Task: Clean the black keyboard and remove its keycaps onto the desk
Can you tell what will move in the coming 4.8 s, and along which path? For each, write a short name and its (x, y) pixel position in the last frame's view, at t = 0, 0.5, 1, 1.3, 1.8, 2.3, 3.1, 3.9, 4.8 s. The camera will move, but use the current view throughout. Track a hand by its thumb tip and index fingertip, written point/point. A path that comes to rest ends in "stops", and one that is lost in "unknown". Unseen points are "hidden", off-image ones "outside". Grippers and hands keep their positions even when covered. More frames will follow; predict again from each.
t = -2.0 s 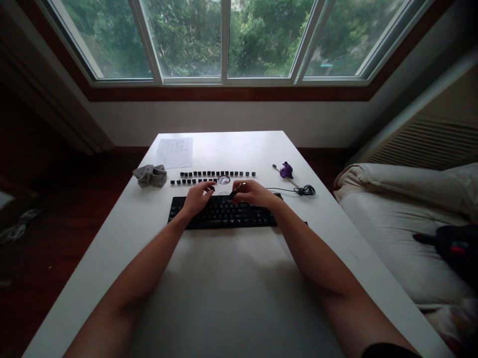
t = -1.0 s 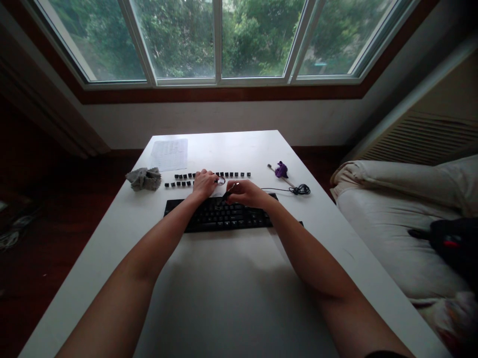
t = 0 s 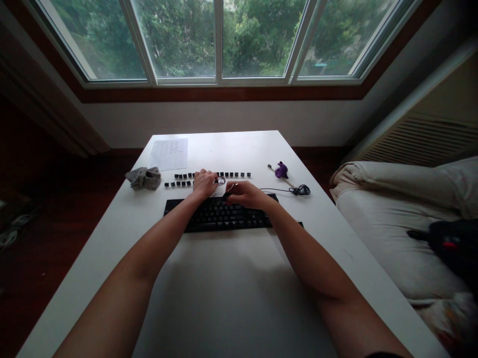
left hand: (217, 183)/(218, 181) (217, 184)/(218, 181) (216, 184)/(218, 182) (216, 184)/(218, 180) (221, 215)/(222, 198) (214, 233)/(221, 201) (212, 233)/(219, 201) (215, 212)/(218, 196) (216, 204)/(221, 209)
right hand: (230, 201)/(227, 198) (230, 201)/(227, 199) (229, 201)/(227, 199) (229, 199)/(227, 195) (230, 188)/(228, 186) (225, 189)/(225, 189) (225, 203)/(224, 202) (225, 199)/(227, 196) (224, 201)/(227, 198)

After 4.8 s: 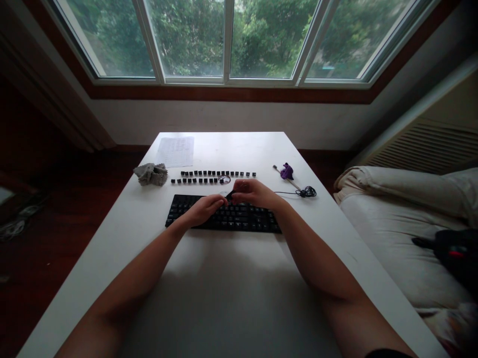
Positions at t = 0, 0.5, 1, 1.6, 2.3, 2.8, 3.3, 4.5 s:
keycap puller: (235, 193) (239, 196) (251, 194) stops
black keycap: (226, 199) (225, 206) (218, 188) (229, 179) stops
left hand: (224, 201)/(228, 206) (225, 203)/(226, 210) (219, 187)/(220, 187) (230, 180)/(232, 178) stops
right hand: (233, 198)/(235, 196) (236, 209)/(237, 205) (247, 207)/(248, 203) stops

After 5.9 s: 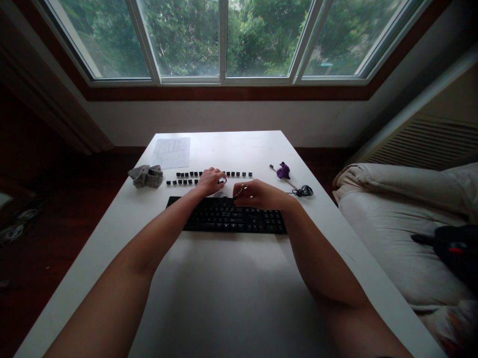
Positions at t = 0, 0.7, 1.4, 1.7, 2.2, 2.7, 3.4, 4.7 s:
keycap puller: (240, 192) (233, 184) (225, 194) (232, 197) (238, 201) (248, 214) (246, 223) (240, 231)
black keycap: hidden hidden hidden (219, 200) (225, 203) (234, 208) (232, 216) (228, 180)
left hand: (224, 183)/(226, 179) (220, 193)/(222, 189) (217, 205)/(220, 201) (217, 205)/(219, 201) (225, 208)/(229, 201) (231, 208)/(236, 209) (228, 214)/(235, 216) (227, 182)/(231, 180)
right hand: (236, 205)/(237, 202) (232, 190)/(232, 188) (222, 198)/(223, 199) (230, 204)/(230, 204) (240, 202)/(242, 203) (241, 215)/(240, 216) (238, 223)/(236, 221) (231, 234)/(228, 232)

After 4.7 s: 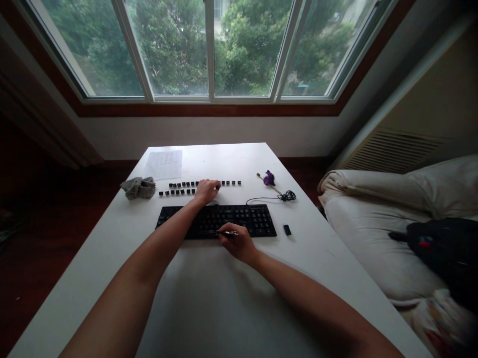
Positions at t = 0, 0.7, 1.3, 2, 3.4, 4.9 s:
keycap puller: (229, 233) (229, 231) (230, 231) (239, 212) (226, 205) (224, 208)
left hand: (217, 190)/(220, 188) (218, 193)/(222, 188) (219, 191)/(223, 188) (214, 208)/(216, 205) (218, 236)/(217, 213) (214, 225)/(216, 213)
right hand: (221, 236)/(219, 234) (222, 234)/(221, 233) (223, 234)/(221, 233) (232, 215)/(230, 211) (224, 210)/(222, 207) (224, 212)/(225, 208)

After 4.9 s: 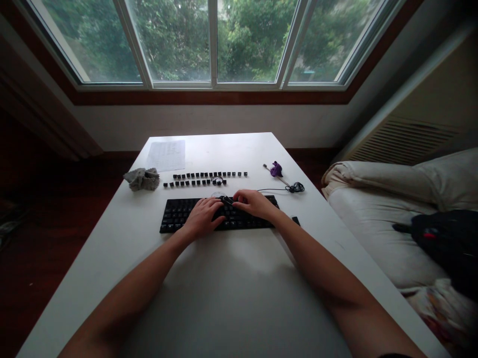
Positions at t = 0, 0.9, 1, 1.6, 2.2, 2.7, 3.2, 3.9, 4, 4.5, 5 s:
keycap puller: (235, 201) (230, 202) (230, 202) (229, 203) (225, 203) (227, 251) (234, 249) (235, 246) (235, 247) (236, 247) (235, 243)
black keycap: (226, 200) (223, 199) (222, 199) (222, 200) (218, 197) (222, 185) (231, 178) stops
left hand: (224, 217)/(226, 206) (217, 207)/(221, 200) (217, 207)/(221, 201) (217, 211)/(223, 203) (218, 204)/(218, 196) (219, 188)/(220, 184) (232, 182)/(235, 179) (231, 182)/(239, 179) (232, 183)/(238, 179) (233, 181)/(237, 179) (224, 197)/(228, 194)
right hand: (235, 205)/(235, 201) (233, 208)/(227, 206) (232, 209)/(227, 206) (231, 211)/(225, 209) (229, 213)/(224, 211) (232, 255)/(226, 254) (238, 253)/(233, 252) (239, 251)/(234, 249) (238, 251)/(234, 249) (239, 251)/(233, 250) (238, 247)/(231, 239)

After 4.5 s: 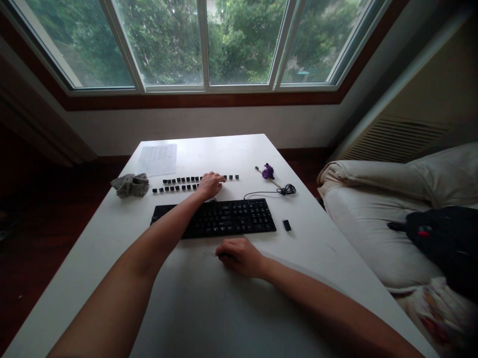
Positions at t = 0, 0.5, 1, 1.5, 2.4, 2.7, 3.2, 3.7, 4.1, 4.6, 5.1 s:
keycap puller: (220, 255) (219, 250) (234, 208) (231, 188) (229, 192) (231, 197) (230, 197) (231, 197) (227, 198) (226, 201) (224, 205)
left hand: (221, 185)/(226, 183) (210, 203)/(215, 199) (218, 235)/(218, 211) (218, 234)/(216, 211) (220, 237)/(227, 218) stops
right hand: (222, 259)/(217, 258) (222, 254)/(215, 247) (236, 205)/(233, 201) (232, 187)/(232, 191) (232, 190)/(231, 189) (234, 192)/(229, 194) (232, 194)/(229, 195) (231, 196)/(228, 196) (226, 194)/(225, 197) (224, 200)/(223, 199) (223, 205)/(223, 202)

